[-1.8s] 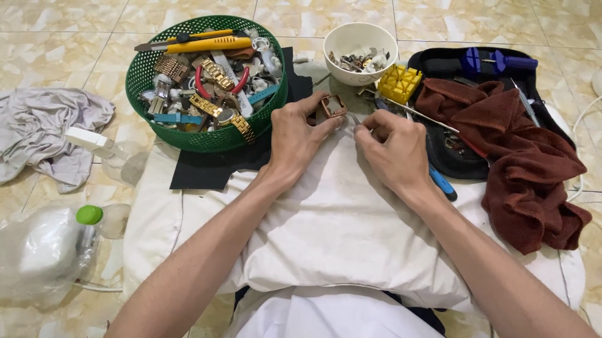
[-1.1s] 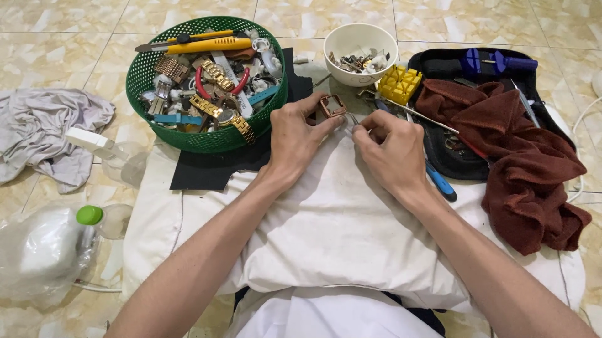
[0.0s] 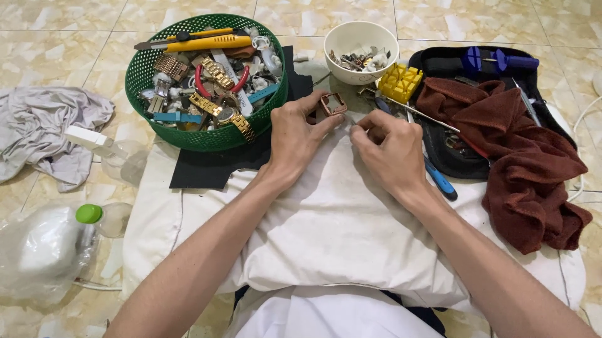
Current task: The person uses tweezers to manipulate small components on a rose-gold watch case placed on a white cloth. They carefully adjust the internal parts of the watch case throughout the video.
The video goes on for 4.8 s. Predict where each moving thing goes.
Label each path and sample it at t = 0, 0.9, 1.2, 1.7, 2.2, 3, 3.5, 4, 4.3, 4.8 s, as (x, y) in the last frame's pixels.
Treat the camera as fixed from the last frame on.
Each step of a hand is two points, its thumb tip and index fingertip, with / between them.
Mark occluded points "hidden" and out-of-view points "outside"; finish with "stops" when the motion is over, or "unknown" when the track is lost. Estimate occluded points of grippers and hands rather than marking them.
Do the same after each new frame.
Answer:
rose-gold watch case: (333, 104) (333, 106) (333, 106) (333, 105) (332, 105) (332, 105) (335, 106) (336, 107) (344, 113) (337, 117)
metal tweezers: (364, 131) (365, 132) (367, 130) (364, 131) (363, 131) (366, 128) (368, 128) (369, 125) (366, 111) (360, 117)
left hand: (345, 115)/(330, 87) (345, 118)/(330, 88) (345, 116)/(329, 86) (345, 118)/(329, 87) (344, 116)/(326, 86) (343, 116)/(327, 87) (341, 122)/(333, 89) (343, 121)/(335, 89) (349, 128)/(343, 96) (349, 137)/(339, 106)
right hand: (358, 129)/(355, 129) (356, 130)/(353, 128) (362, 128)/(359, 128) (357, 129)/(354, 129) (357, 131)/(352, 130) (363, 127)/(358, 126) (365, 126)/(360, 127) (363, 123)/(359, 125) (363, 116)/(358, 114) (358, 122)/(353, 117)

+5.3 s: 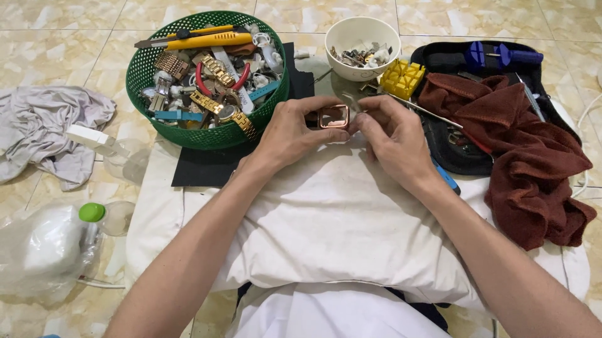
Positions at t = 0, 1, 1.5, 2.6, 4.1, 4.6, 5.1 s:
metal tweezers: (367, 115) (360, 121) (360, 122) (371, 130) (361, 130) (370, 136) (370, 136)
left hand: (351, 138)/(344, 101) (341, 130)/(335, 101) (340, 131)/(335, 102) (341, 129)/(335, 99) (340, 124)/(332, 97) (336, 129)/(330, 99) (342, 132)/(333, 102)
right hand: (361, 118)/(356, 105) (359, 116)/(350, 115) (358, 115)/(350, 115) (363, 119)/(358, 115) (370, 126)/(371, 118) (390, 125)/(394, 121) (447, 120)/(435, 112)

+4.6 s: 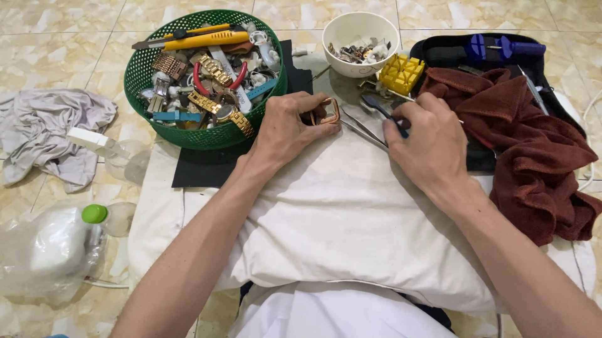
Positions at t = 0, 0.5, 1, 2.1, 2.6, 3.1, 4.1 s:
rose-gold watch case: (325, 112) (326, 112) (326, 112) (314, 87) (300, 95) (310, 112) (296, 132)
left hand: (336, 126)/(329, 96) (342, 128)/(333, 98) (341, 128)/(333, 100) (331, 95)/(333, 77) (317, 100)/(306, 89) (334, 126)/(317, 103) (313, 144)/(299, 119)
right hand: (391, 120)/(395, 116) (448, 115)/(436, 107) (428, 123)/(425, 114) (309, 177)/(303, 158) (356, 138)/(352, 128) (422, 123)/(420, 117) (318, 135)/(317, 120)

